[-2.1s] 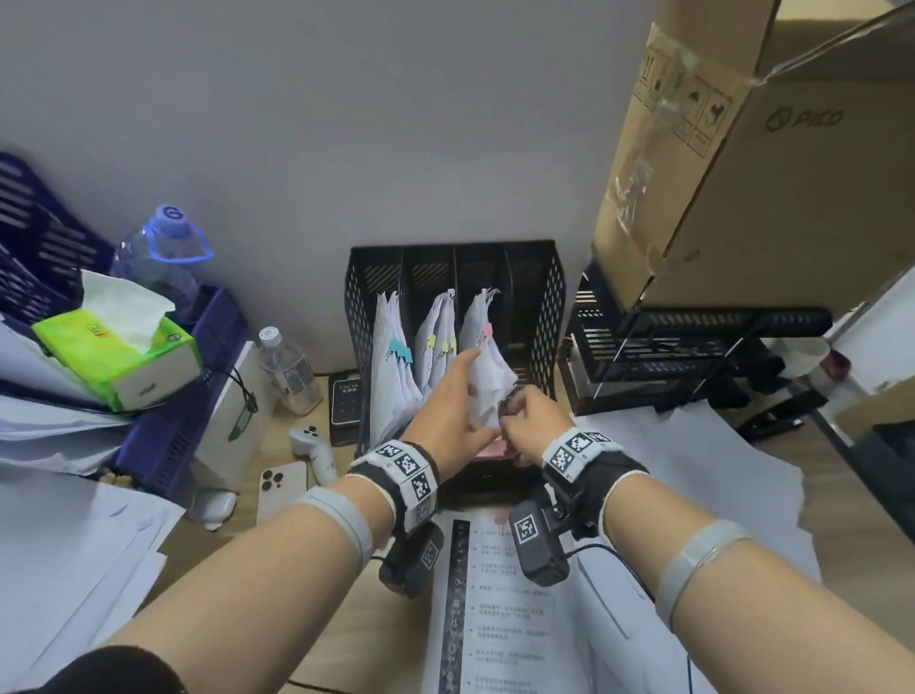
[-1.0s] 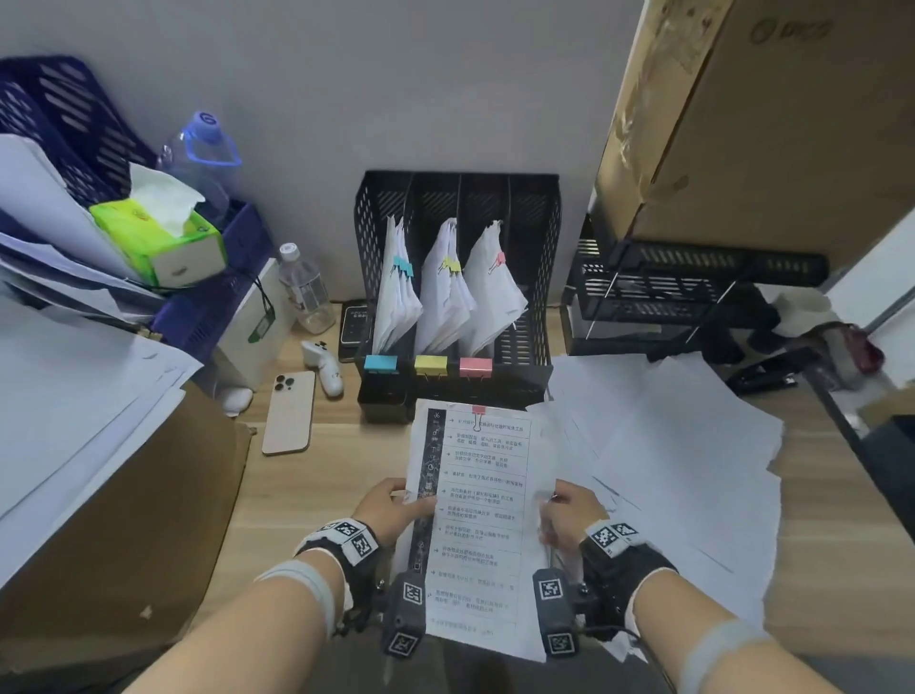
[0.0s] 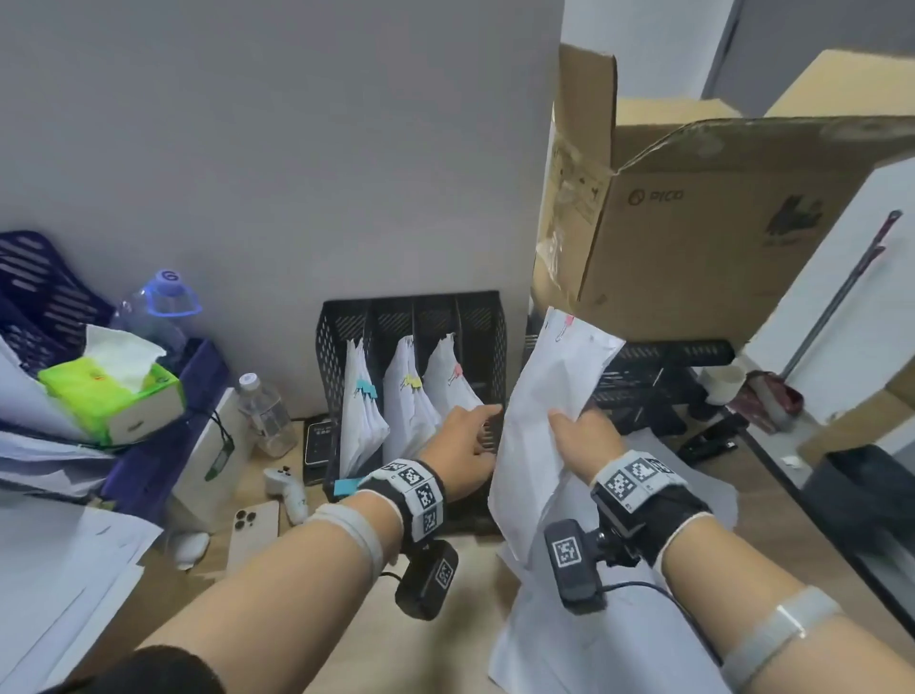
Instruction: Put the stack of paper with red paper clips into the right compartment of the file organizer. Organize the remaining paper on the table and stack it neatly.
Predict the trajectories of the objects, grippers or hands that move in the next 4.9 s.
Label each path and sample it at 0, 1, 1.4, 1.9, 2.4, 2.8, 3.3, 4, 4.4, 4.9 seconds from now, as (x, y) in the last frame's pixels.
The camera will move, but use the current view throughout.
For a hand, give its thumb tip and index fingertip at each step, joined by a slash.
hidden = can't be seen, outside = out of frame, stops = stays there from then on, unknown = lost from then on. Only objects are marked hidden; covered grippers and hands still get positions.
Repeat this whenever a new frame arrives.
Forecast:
paper stack with red clip: (449, 381) (424, 355) (445, 401) stops
printed paper stack with red clip: (546, 422) (451, 356) (456, 379) (471, 413) stops
stack of loose white paper: (608, 601) (608, 601) (608, 601) (626, 559) (648, 545) (652, 552) (667, 566) (649, 541) (670, 481) (669, 497)
left hand: (495, 453)/(503, 406) (413, 393)/(413, 387) (472, 406)/(462, 398) (571, 529)/(569, 488) (598, 545)/(576, 519) (607, 574)/(594, 565) (627, 579)/(602, 573) (608, 520)/(569, 493) (611, 493)/(613, 479) (642, 488)/(635, 485)
right hand: (556, 411)/(559, 410) (439, 382)/(449, 389) (473, 461)/(465, 469) (687, 602)/(711, 596) (689, 580)/(702, 591) (725, 606)/(757, 613) (795, 635)/(771, 620) (690, 575)/(684, 590) (714, 529)/(726, 526) (712, 528)/(718, 497)

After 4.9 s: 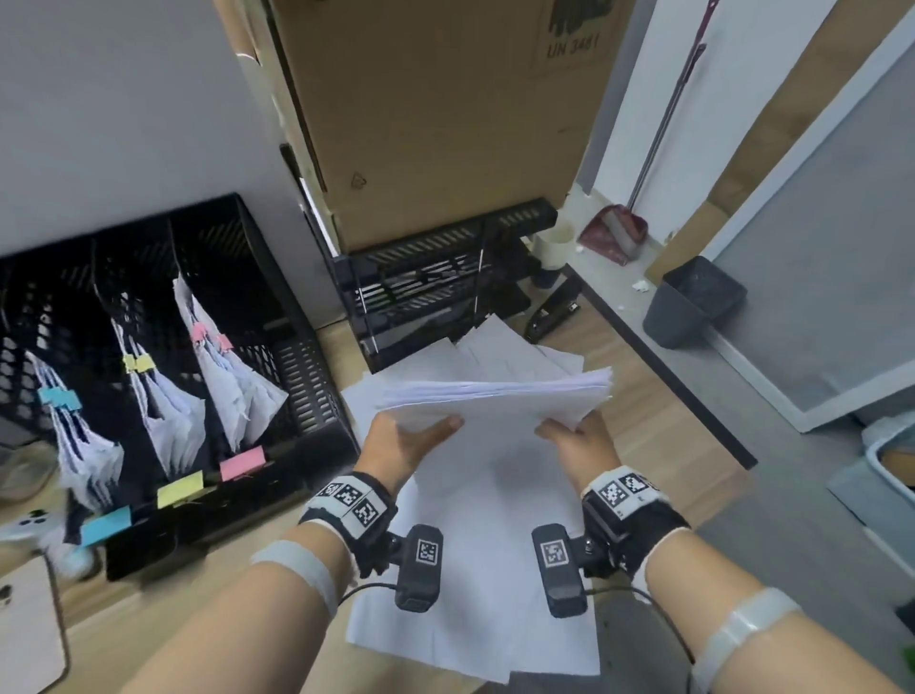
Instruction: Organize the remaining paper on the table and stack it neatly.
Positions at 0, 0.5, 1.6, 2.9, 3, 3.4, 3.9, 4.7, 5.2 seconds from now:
stack of loose white paper: (493, 415) (483, 473) (493, 451) (471, 444) (464, 462) (452, 480) (463, 373) (456, 393) (472, 445)
left hand: (464, 415)/(458, 410) (400, 507)/(378, 493) (357, 487)/(360, 509) (413, 483)/(382, 490) (417, 487)/(397, 496) (437, 510)/(409, 532) (427, 433)/(426, 406) (422, 411)/(414, 375) (445, 447)/(435, 418)
right hand: (544, 428)/(549, 389) (551, 423)/(548, 426) (574, 433)/(573, 431) (530, 428)/(525, 420) (533, 455)/(532, 455) (525, 481)/(535, 436) (548, 394)/(546, 365) (552, 420)/(596, 359) (547, 464)/(541, 442)

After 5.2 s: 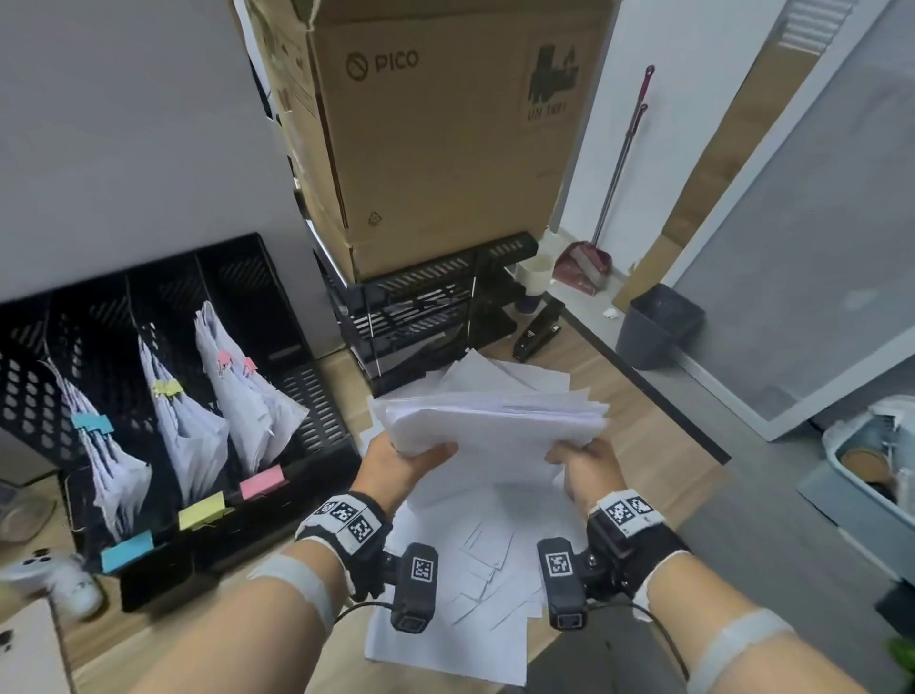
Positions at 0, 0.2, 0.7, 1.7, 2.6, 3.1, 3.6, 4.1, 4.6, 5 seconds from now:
stack of loose white paper: (493, 429) (491, 422) (481, 474) (512, 374) (484, 401) (478, 482) (490, 488) (506, 493) (521, 385) (502, 443)
left hand: (459, 448)/(446, 424) (452, 440)/(447, 426) (424, 474)/(412, 435) (458, 402)/(417, 366) (434, 408)/(429, 384) (416, 468)/(426, 463) (434, 471)/(448, 485) (484, 479)/(477, 480) (481, 410)/(445, 373) (466, 465)/(450, 438)
right hand: (549, 459)/(543, 440) (540, 451)/(541, 442) (516, 490)/(541, 495) (559, 419)/(561, 417) (579, 435)/(566, 423) (591, 486)/(576, 471) (603, 515)/(598, 519) (580, 515)/(581, 487) (588, 433)/(581, 415) (555, 462)/(553, 451)

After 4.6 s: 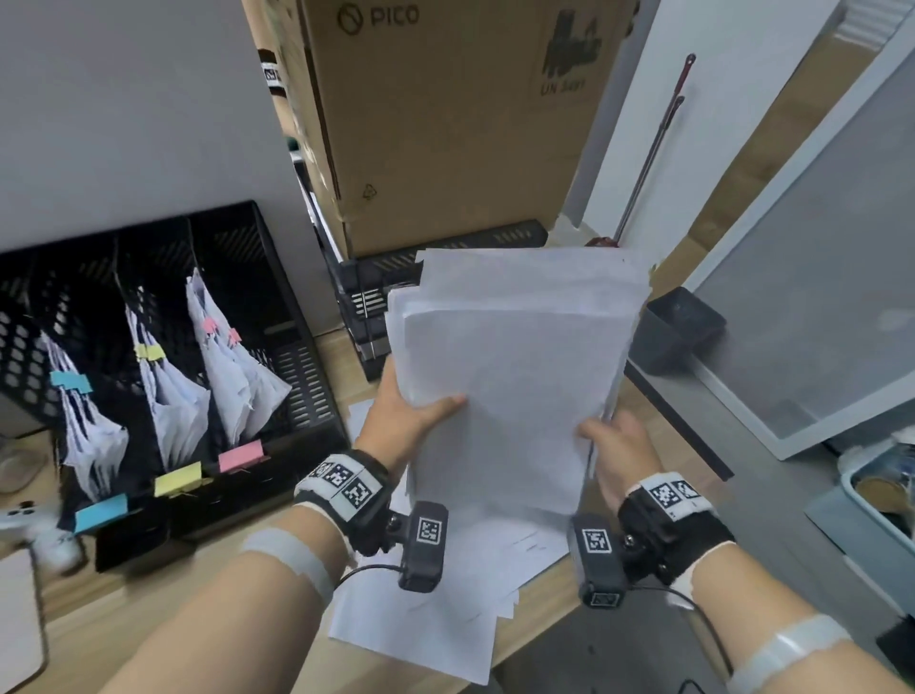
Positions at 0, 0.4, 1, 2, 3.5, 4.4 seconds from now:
stack of loose white paper: (512, 379) (486, 438) (455, 484) (498, 470) (480, 383) (500, 385)
left hand: (465, 403)/(434, 360) (446, 457)/(433, 428) (410, 501)/(397, 498) (409, 477)/(384, 464) (429, 405)/(423, 381) (457, 374)/(421, 323)
right hand: (578, 436)/(573, 416) (541, 463)/(538, 451) (507, 464)/(506, 467) (571, 483)/(576, 485) (534, 422)/(535, 399) (577, 394)/(588, 352)

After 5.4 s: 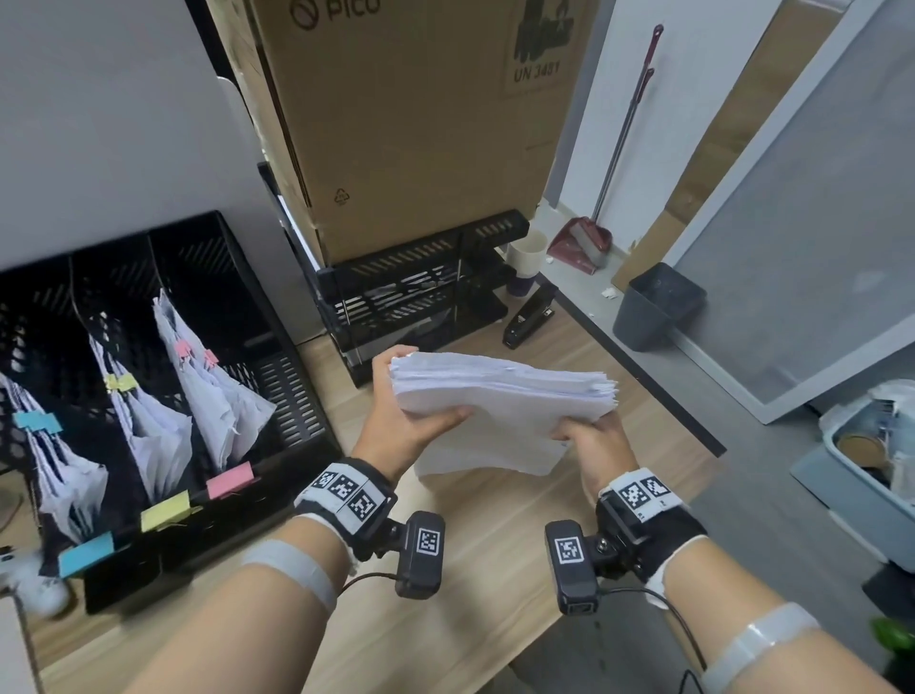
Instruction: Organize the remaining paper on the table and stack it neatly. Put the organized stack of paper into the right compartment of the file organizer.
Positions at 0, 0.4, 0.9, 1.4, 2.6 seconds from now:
stack of loose white paper: (497, 411) (501, 409) (461, 387) (345, 345) (229, 337)
left hand: (469, 409)/(422, 360) (466, 414)/(446, 369) (413, 376)/(410, 354) (258, 392)/(223, 360) (161, 373)/(164, 351)
right hand: (560, 432)/(556, 402) (559, 441)/(555, 414) (481, 447)/(484, 437) (398, 370)/(419, 400) (249, 365)/(271, 365)

